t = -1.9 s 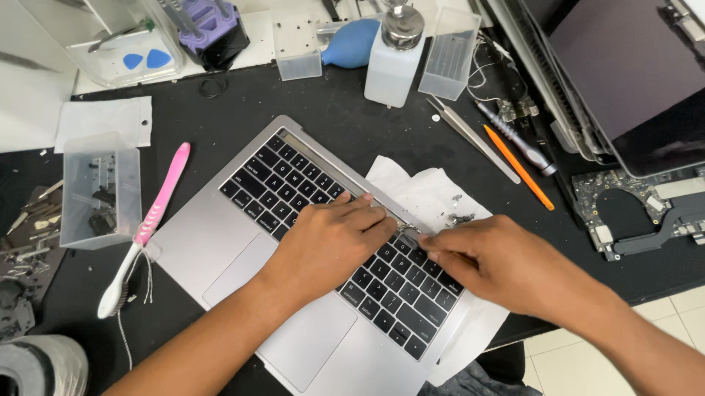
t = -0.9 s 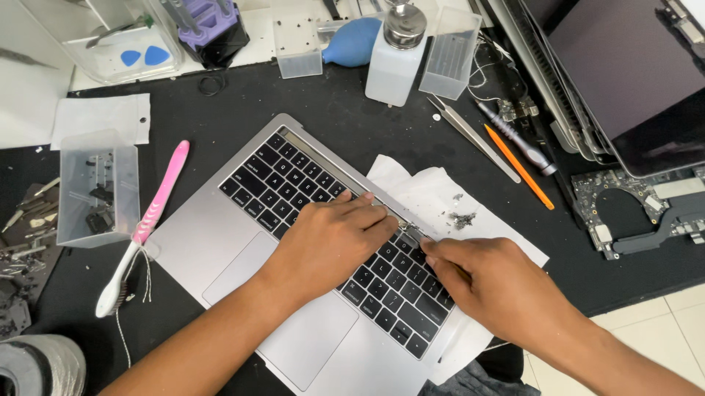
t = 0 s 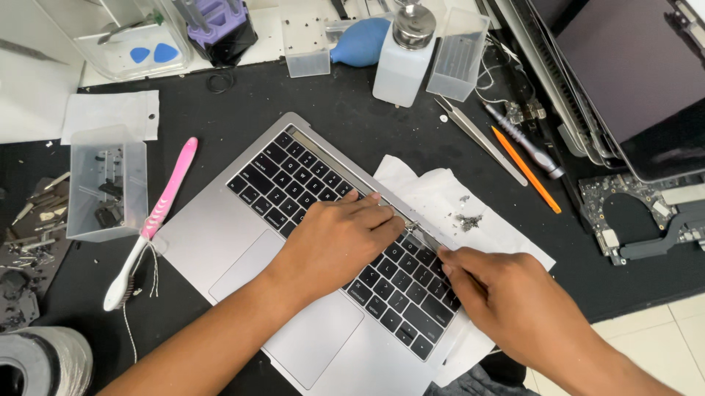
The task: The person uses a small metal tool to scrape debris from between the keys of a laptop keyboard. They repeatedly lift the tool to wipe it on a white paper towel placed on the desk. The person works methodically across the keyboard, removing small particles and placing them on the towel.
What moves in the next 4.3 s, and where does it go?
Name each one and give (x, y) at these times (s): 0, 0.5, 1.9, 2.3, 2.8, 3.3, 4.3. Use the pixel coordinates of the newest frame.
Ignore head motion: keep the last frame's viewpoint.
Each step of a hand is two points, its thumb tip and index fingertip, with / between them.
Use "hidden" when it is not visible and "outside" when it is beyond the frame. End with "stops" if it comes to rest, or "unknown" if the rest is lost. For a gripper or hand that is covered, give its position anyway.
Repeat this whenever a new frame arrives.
yellow and black metal pry tool: (476, 280) (476, 273) (470, 263) (481, 259) (498, 273) (475, 259) (466, 264)
right hand: (449, 268)/(433, 253) (447, 260)/(433, 252) (450, 263)/(433, 246) (445, 260)/(450, 263) (466, 279)/(449, 261) (447, 263)/(434, 253) (442, 262)/(423, 246)

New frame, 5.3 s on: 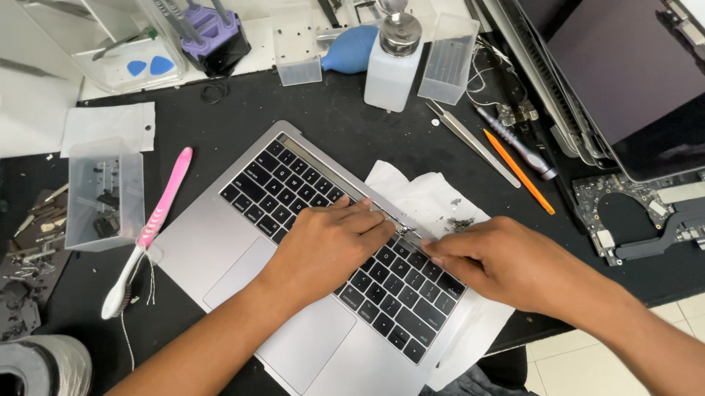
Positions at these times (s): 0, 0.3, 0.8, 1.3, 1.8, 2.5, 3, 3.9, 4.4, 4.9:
right hand: (428, 263)/(450, 273) (430, 259)/(426, 263) (432, 260)/(430, 267) (431, 263)/(427, 267) (437, 266)/(425, 261) (437, 259)/(424, 246) (436, 259)/(425, 252) (430, 257)/(423, 255) (432, 256)/(418, 250) (431, 258)/(420, 257)

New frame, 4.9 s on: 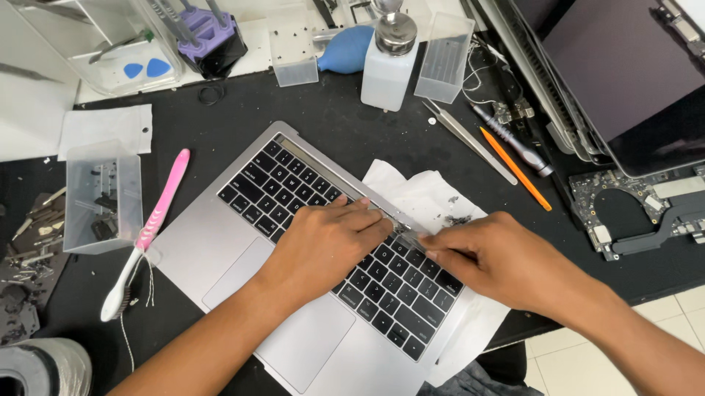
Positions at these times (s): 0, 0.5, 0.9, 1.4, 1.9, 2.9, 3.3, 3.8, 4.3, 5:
yellow and black metal pry tool: (465, 254) (468, 258) (463, 255) (465, 253) (457, 256) (457, 256) (460, 257) (457, 255) (452, 247) (447, 259)
left hand: (362, 215)/(378, 227) (358, 217)/(380, 227) (364, 213)/(380, 229) (364, 217)/(382, 231) (363, 218)/(381, 227) (362, 217)/(379, 229) (360, 216)/(378, 229) (377, 234)/(383, 227) (373, 230)/(382, 227) (363, 227)/(382, 229)
right hand: (429, 257)/(418, 256) (428, 260)/(427, 270) (432, 255)/(417, 253) (431, 256)/(427, 265) (426, 259)/(414, 256) (426, 257)/(424, 262) (426, 260)/(416, 264) (433, 253)/(422, 262) (429, 255)/(418, 259) (421, 254)/(407, 250)

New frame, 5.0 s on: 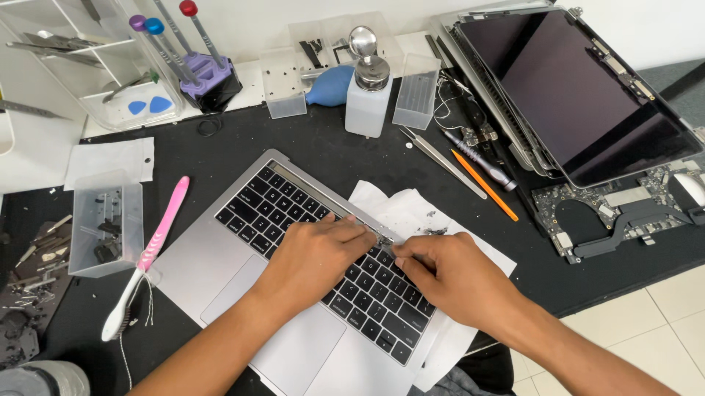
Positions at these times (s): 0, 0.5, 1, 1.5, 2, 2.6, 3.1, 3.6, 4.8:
yellow and black metal pry tool: (428, 266) (447, 268) (435, 265) (437, 266) (445, 257) (457, 264) (518, 239) (504, 231) (494, 203)
left hand: (350, 240)/(368, 241) (348, 235)/(364, 242) (346, 241)/(367, 243) (346, 231)/(363, 243) (344, 236)/(366, 243) (345, 248)/(368, 243) (348, 252)/(367, 242) (346, 251)/(368, 243) (336, 248)/(366, 243)
right hand: (405, 262)/(392, 260) (432, 272)/(402, 263) (410, 263)/(393, 255) (416, 261)/(396, 250) (416, 267)/(414, 278) (453, 263)/(427, 256) (511, 242)/(466, 231) (497, 242)/(477, 265) (487, 193)/(485, 193)

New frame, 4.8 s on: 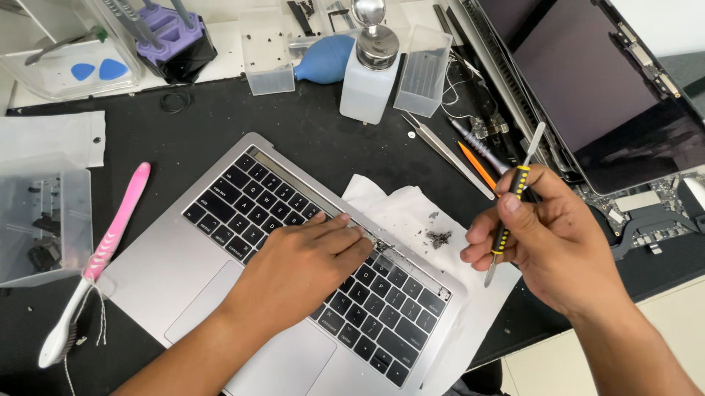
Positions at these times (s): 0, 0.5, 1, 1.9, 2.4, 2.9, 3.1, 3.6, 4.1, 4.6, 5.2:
yellow and black metal pry tool: (511, 209) (480, 229) (453, 276) (442, 272) (431, 270) (431, 271) (429, 269) (432, 268) (430, 269) (437, 272) (427, 271)
left hand: (328, 250)/(362, 246) (331, 248)/(360, 246) (339, 250)/(365, 244) (340, 248)/(365, 244) (343, 248)/(367, 243) (344, 245)/(366, 243) (340, 243)/(365, 244) (341, 240)/(364, 243) stops
right hand: (505, 197)/(501, 196) (477, 234)/(457, 229) (459, 287)/(431, 259) (456, 300)/(411, 259) (460, 289)/(410, 249) (448, 286)/(406, 254) (444, 286)/(404, 254) (448, 290)/(404, 254) (444, 292)/(404, 256) (441, 291)/(406, 259) (437, 285)/(401, 254)

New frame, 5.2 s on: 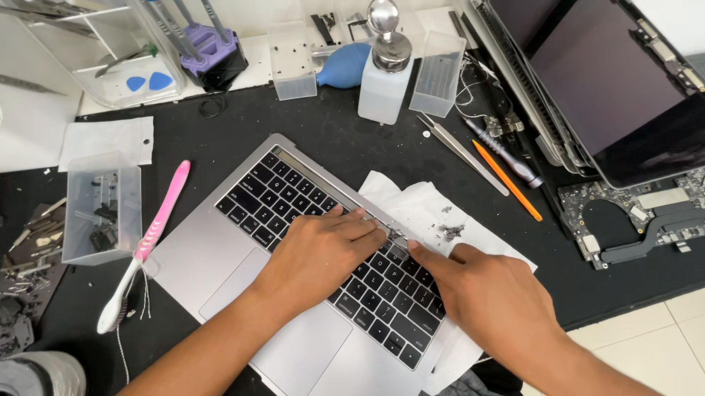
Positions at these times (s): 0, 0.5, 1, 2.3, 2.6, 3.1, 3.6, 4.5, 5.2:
yellow and black metal pry tool: (442, 265) (447, 263) (450, 268) (510, 273) (507, 315) (470, 354) (502, 355) (508, 318) (513, 318)
left hand: (357, 228)/(377, 235) (358, 226)/(373, 236) (358, 236)/(379, 236) (327, 215)/(364, 212) (312, 196)/(349, 194) (335, 186)/(368, 186) (356, 193)/(377, 201) (255, 215)/(220, 179) (239, 193)/(212, 177)
right hand: (452, 278)/(416, 248) (457, 283)/(420, 251) (454, 279)/(418, 248) (488, 285)/(478, 257) (471, 324)/(478, 302) (434, 360)/(434, 336) (461, 347)/(465, 331) (464, 331)/(473, 276) (466, 322)/(481, 270)

